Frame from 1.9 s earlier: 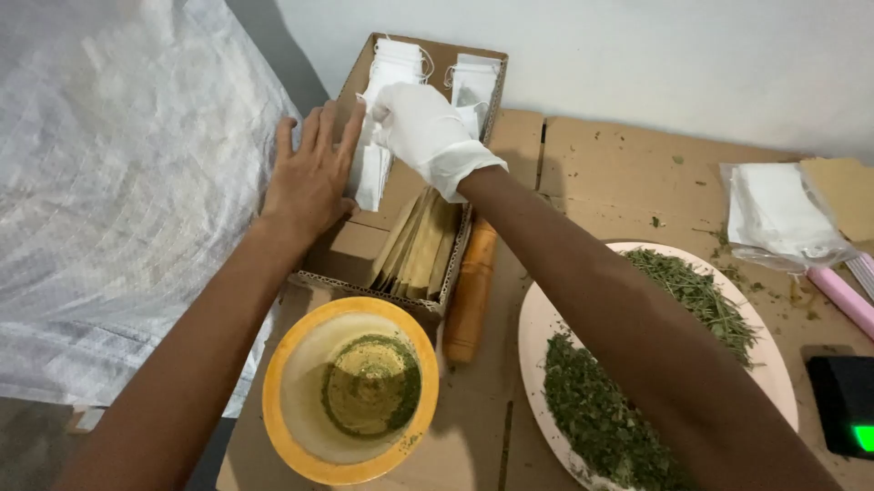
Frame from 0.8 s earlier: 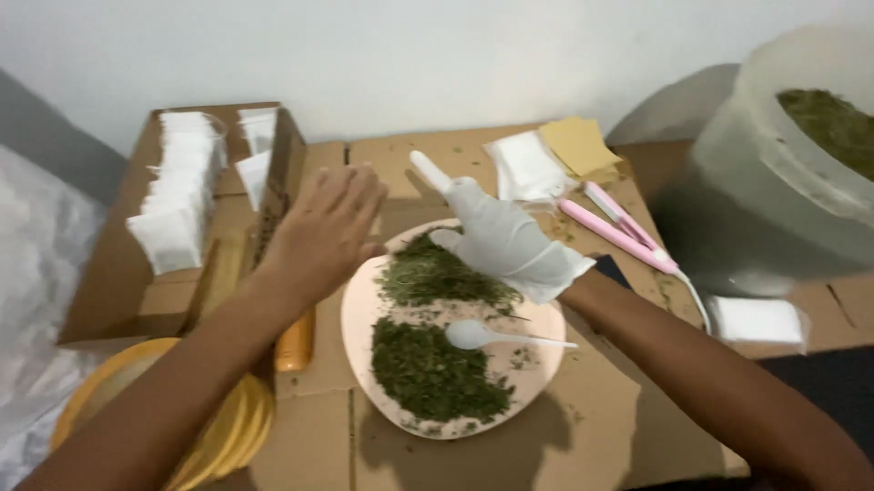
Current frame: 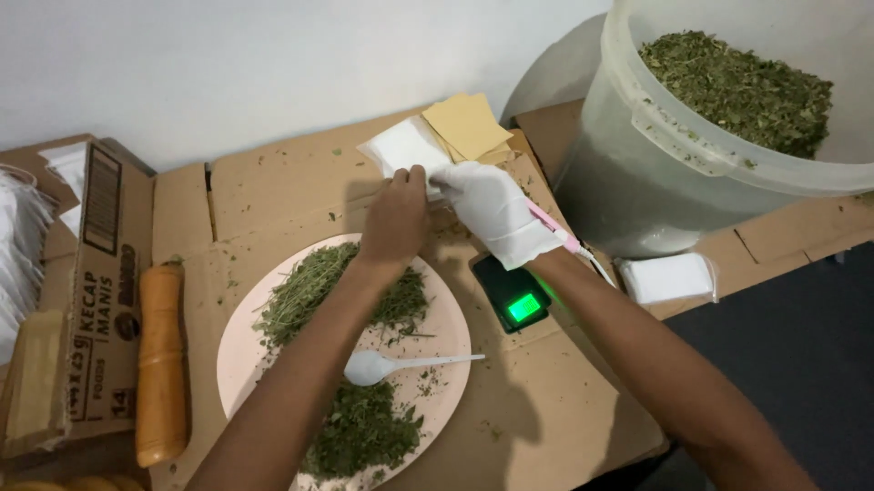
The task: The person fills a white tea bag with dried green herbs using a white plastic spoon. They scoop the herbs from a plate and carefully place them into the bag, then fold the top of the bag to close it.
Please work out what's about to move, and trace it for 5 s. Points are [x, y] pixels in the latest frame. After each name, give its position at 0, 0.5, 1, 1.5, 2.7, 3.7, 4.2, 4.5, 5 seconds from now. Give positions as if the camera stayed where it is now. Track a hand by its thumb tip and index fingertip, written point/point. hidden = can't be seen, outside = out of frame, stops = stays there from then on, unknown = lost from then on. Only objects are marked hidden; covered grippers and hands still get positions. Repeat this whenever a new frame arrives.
white drawstring tea bag: hidden hidden hidden hidden [359, 329] [352, 352] [388, 404] [392, 409] [348, 351]
left hand: [419, 197]/[419, 191] [438, 184]/[438, 198] [437, 188]/[445, 192] [436, 204]/[456, 176] [363, 326]/[359, 313] [350, 345]/[359, 330] [409, 379]/[418, 371] [413, 390]/[429, 383] [348, 337]/[348, 307]
right hand: [437, 189]/[433, 184] [464, 202]/[473, 189] [466, 199]/[473, 176] [475, 196]/[479, 195] [394, 303]/[383, 310] [395, 310]/[367, 290] [389, 329]/[365, 277] [386, 339]/[372, 285] [398, 309]/[394, 306]

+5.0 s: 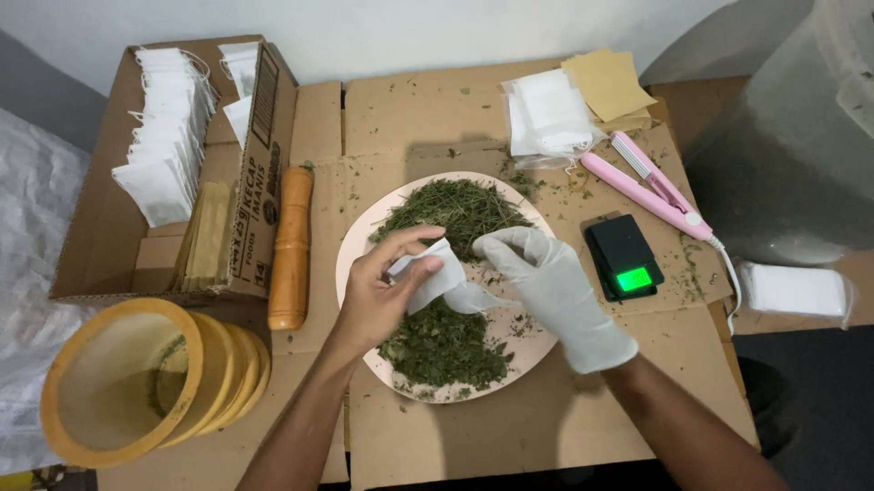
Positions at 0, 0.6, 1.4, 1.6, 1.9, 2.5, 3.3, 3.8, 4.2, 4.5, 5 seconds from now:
white plastic spoon: [494, 301] hidden hidden hidden hidden hidden hidden [492, 300] [487, 258] [477, 267] [504, 259]
white drawstring tea bag: [433, 274] [438, 278] [439, 271] [444, 271] [444, 268] [450, 285] [454, 292] [400, 263] [372, 275] [359, 275] [376, 286]
left hand: [435, 261]/[440, 232] [442, 266]/[447, 251] [436, 260]/[445, 254] [448, 263]/[454, 256] [440, 260]/[445, 258] [450, 270]/[460, 267] [478, 340]/[471, 256] [424, 287]/[412, 239] [401, 303]/[374, 247] [379, 302]/[365, 249] [392, 306]/[383, 257]
right hand: [481, 246]/[476, 243] [453, 309]/[448, 276] [458, 286]/[452, 255] [464, 278]/[463, 251] [467, 270]/[462, 239] [449, 299]/[454, 275] [466, 308]/[458, 292] [482, 306]/[481, 275] [494, 277]/[491, 264] [483, 286]/[471, 272] [518, 247]/[501, 250]

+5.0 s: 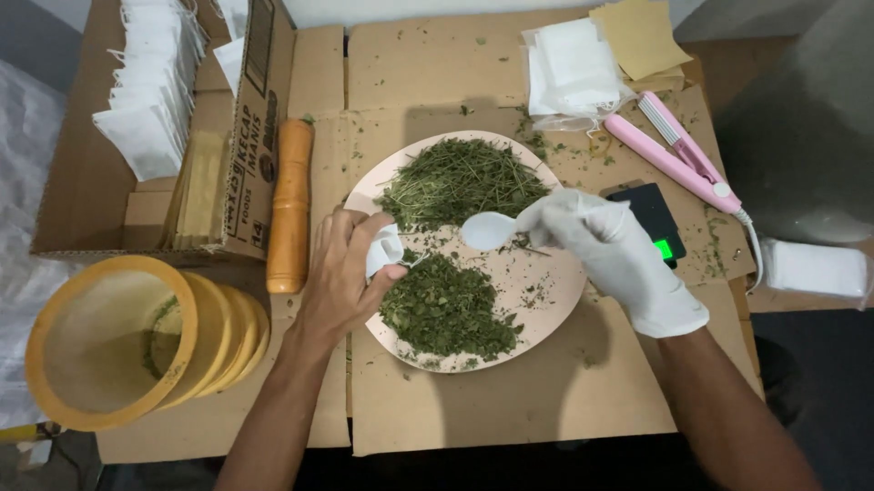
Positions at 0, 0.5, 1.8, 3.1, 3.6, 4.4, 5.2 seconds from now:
white plastic spoon: [522, 225] [507, 250] [509, 243] [519, 232] [535, 227] [505, 252] [499, 231]
white drawstring tea bag: [384, 250] [382, 252] [384, 253] [383, 252] [383, 252] [383, 253] [405, 265]
left hand: [401, 272]/[391, 219] [400, 273]/[389, 221] [401, 274]/[391, 223] [400, 273]/[390, 224] [399, 274]/[389, 224] [400, 274]/[390, 224] [434, 289]/[417, 233]
right hand: [539, 212]/[519, 216] [511, 245]/[497, 242] [508, 244]/[501, 238] [514, 234]/[516, 226] [531, 218]/[528, 216] [509, 241]/[497, 242] [519, 203]/[502, 215]

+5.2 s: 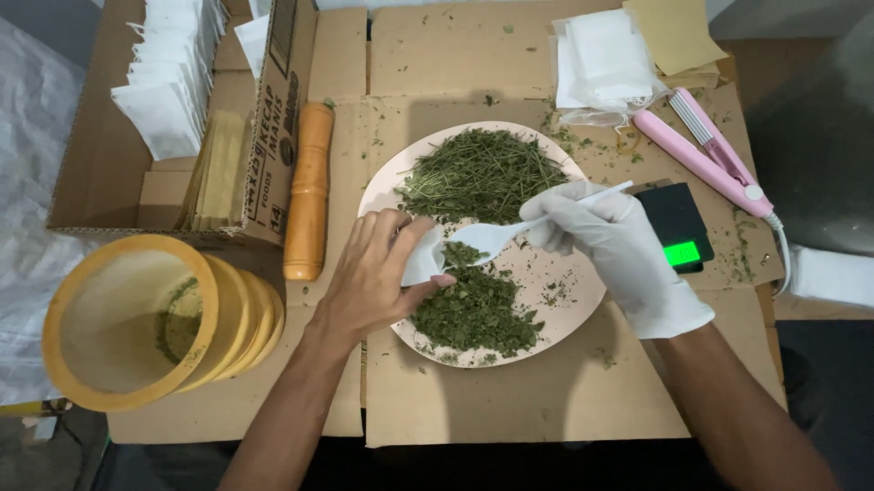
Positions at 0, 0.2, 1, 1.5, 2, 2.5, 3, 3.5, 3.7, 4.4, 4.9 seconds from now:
white plastic spoon: [522, 226] [510, 225] [474, 258] [526, 206] [511, 226] [512, 226] [517, 218] [515, 221] [517, 214] [507, 233] [543, 228]
white drawstring tea bag: [422, 258] [426, 259] [422, 250] [410, 248] stops
left hand: [451, 283]/[435, 226] [456, 288]/[439, 226] [450, 280]/[429, 215] [435, 259]/[421, 209] [442, 261]/[419, 202] [444, 262]/[422, 205] [443, 262]/[420, 205] [445, 261]/[423, 202] [441, 260]/[421, 204] [445, 261]/[425, 204] [445, 267]/[425, 207]
right hand: [544, 198]/[526, 211] [521, 199]/[503, 211] [467, 267]/[449, 256] [540, 193]/[519, 194] [522, 218]/[503, 212] [522, 219]/[504, 212] [528, 212]/[510, 203] [523, 216]/[508, 202] [524, 215]/[511, 201] [513, 218]/[505, 219] [559, 201]/[543, 211]

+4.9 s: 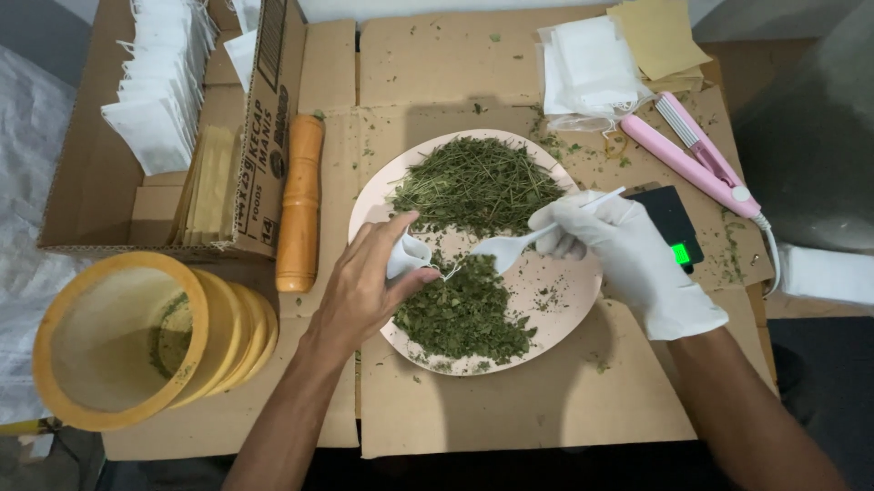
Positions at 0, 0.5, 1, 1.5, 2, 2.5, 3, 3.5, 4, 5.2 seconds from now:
white plastic spoon: [534, 236] [543, 222] [510, 219] [508, 215] [494, 220] [477, 228] [474, 220] [472, 217] [466, 242] [570, 242]
white drawstring tea bag: [407, 255] [418, 260] [420, 267] [422, 264] [420, 271] [429, 268] [441, 254] [426, 239] [422, 244] [421, 251]
left hand: [437, 277]/[416, 217] [450, 288]/[432, 218] [452, 294]/[434, 221] [449, 287]/[434, 223] [449, 288]/[433, 220] [457, 291]/[437, 213] [457, 282]/[431, 202] [467, 278]/[423, 189] [449, 261]/[424, 205] [432, 270]/[420, 214]
right hand: [549, 208]/[534, 219] [563, 192]/[541, 203] [527, 189]/[509, 202] [529, 184]/[509, 202] [505, 188]/[487, 202] [469, 206]/[459, 217] [455, 211]/[442, 222] [481, 193]/[465, 202] [456, 245]/[452, 229] [579, 213]/[570, 225]

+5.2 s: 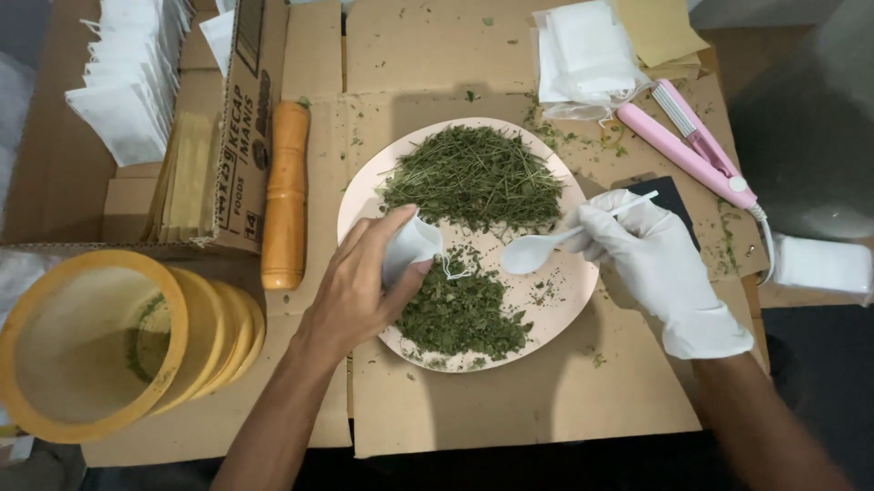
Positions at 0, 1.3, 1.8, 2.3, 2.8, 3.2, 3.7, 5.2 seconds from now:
white plastic spoon: [564, 236] [548, 227] [517, 213] [463, 218] [465, 273] [529, 221] [505, 245] [530, 224]
white drawstring tea bag: [411, 247] [423, 255] [425, 254] [425, 248] [419, 251] [401, 238] [402, 244] [431, 278]
left hand: [423, 266]/[410, 208] [435, 276]/[428, 222] [434, 277]/[426, 222] [433, 276]/[423, 221] [433, 271]/[405, 213] [413, 252]/[400, 196] [412, 263]/[401, 211] [439, 296]/[446, 251]
right hand: [574, 206]/[564, 218] [569, 197]/[554, 210] [527, 186]/[515, 197] [451, 211]/[436, 220] [472, 280]/[471, 264] [562, 191]/[541, 205] [514, 211]/[504, 228] [558, 188]/[535, 206]

